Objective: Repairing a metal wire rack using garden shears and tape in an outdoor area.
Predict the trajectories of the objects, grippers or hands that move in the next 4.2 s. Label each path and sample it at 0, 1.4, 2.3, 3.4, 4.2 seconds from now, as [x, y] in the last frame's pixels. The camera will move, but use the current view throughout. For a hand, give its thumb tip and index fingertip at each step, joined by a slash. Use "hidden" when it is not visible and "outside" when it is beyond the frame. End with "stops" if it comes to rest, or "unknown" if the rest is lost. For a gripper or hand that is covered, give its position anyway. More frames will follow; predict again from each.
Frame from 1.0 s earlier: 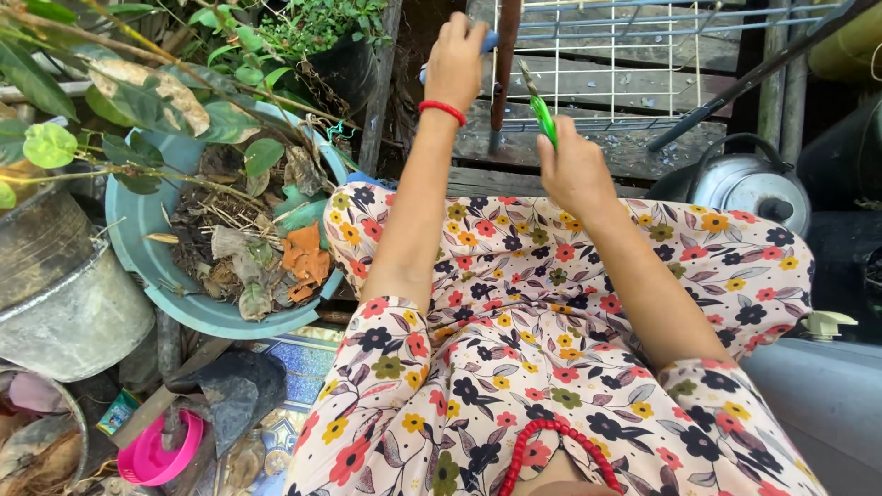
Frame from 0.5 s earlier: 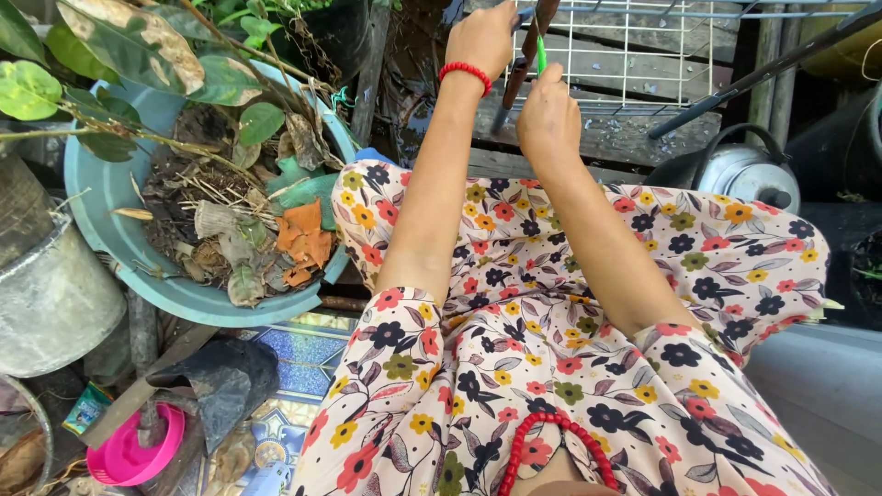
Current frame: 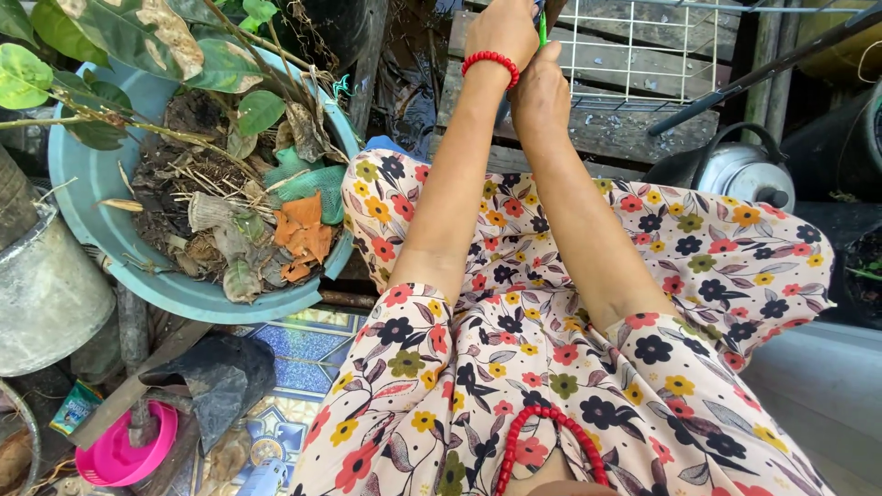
green utility knife: [542, 30] [541, 38] [561, 115] [770, 151] outside
blue plastic coating piece: hidden hidden [466, 15] [678, 139] hidden
left hand: [530, 7]/[526, 7] [527, 21]/[524, 29] [463, 17]/[460, 30] [511, 86]/[514, 63] [494, 75]/[484, 63]
right hand: [522, 66]/[545, 60] [528, 71]/[546, 66] [559, 134]/[571, 139] [713, 164]/[720, 162] outside

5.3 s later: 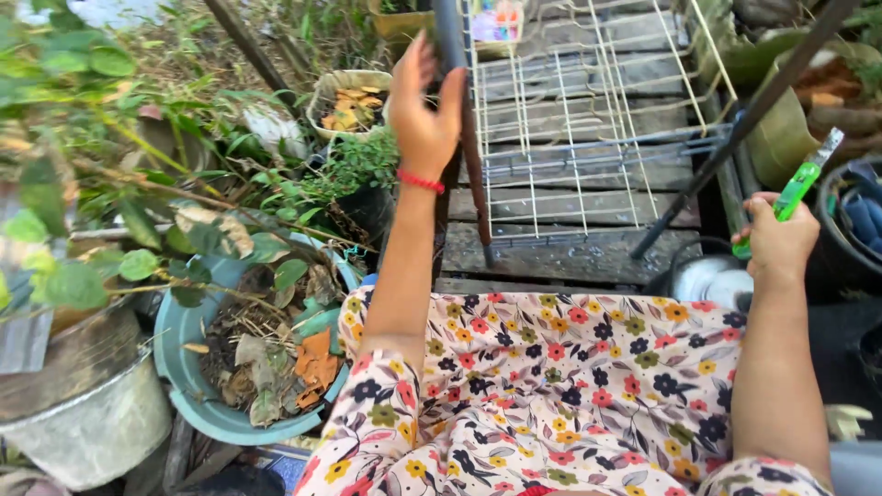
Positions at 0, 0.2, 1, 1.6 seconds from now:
green utility knife: [795, 190] [768, 182] [767, 189] [782, 195]
left hand: [461, 74]/[422, 44] outside outside [445, 2]/outside
right hand: [751, 200]/[753, 197] [730, 189]/[731, 187] [731, 199]/[731, 196] [745, 200]/[745, 199]

